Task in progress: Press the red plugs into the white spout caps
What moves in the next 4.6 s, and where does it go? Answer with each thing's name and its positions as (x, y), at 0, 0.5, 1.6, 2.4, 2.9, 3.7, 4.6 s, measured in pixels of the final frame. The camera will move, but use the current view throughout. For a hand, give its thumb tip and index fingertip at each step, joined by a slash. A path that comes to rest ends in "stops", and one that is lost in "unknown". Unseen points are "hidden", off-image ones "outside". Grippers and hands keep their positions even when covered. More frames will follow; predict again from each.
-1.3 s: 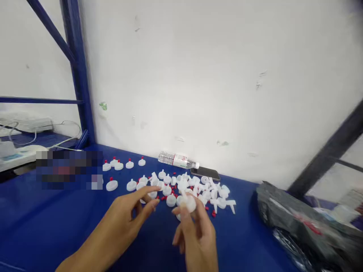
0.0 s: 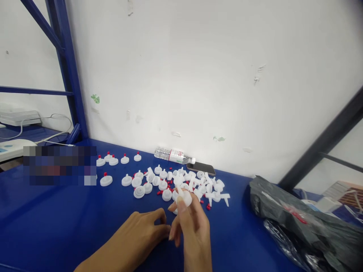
white spout cap: (185, 197) (166, 206) (164, 211) (120, 172) (121, 170) hidden (120, 169)
small red plug: (155, 207) (149, 195) (156, 200) hidden hidden hidden (119, 163)
white spout cap: (126, 181) (126, 181) (126, 181) (126, 181) (126, 181) (125, 180) (155, 240)
left hand: (162, 232)/(171, 242) (150, 197)/(151, 197) (162, 204)/(164, 195) (125, 164)/(121, 163) (125, 167)/(121, 166) (131, 173)/(127, 174) (174, 214)/(165, 240)
right hand: (181, 194)/(174, 194) (157, 207)/(158, 201) (160, 212)/(156, 201) (164, 205)/(151, 215) (171, 202)/(156, 215) (214, 210)/(209, 208) (183, 201)/(181, 198)

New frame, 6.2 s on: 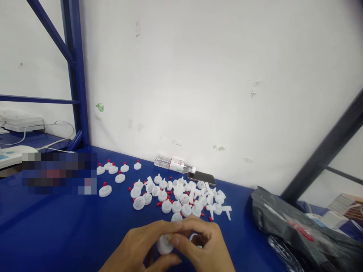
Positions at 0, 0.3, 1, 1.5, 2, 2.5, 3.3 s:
white spout cap: (164, 244) (131, 202) (117, 199) stops
small red plug: (154, 212) (134, 193) (117, 192) stops
white spout cap: (177, 218) (177, 218) (177, 220) (162, 243) (162, 240) (161, 231) (158, 225)
small red plug: hidden hidden hidden (181, 215) (179, 219) (174, 227) hidden
left hand: (182, 253)/(183, 227) (142, 206)/(142, 192) (120, 200)/(125, 189) (155, 251)/(163, 224) (158, 246)/(165, 239) (155, 238)/(164, 234) (147, 230)/(166, 218)
right hand: (168, 234)/(168, 235) (184, 212)/(181, 221) (182, 218)/(177, 208) (173, 227)/(166, 224) (187, 223)/(179, 215) (181, 226)/(175, 229) (173, 231)/(168, 232)

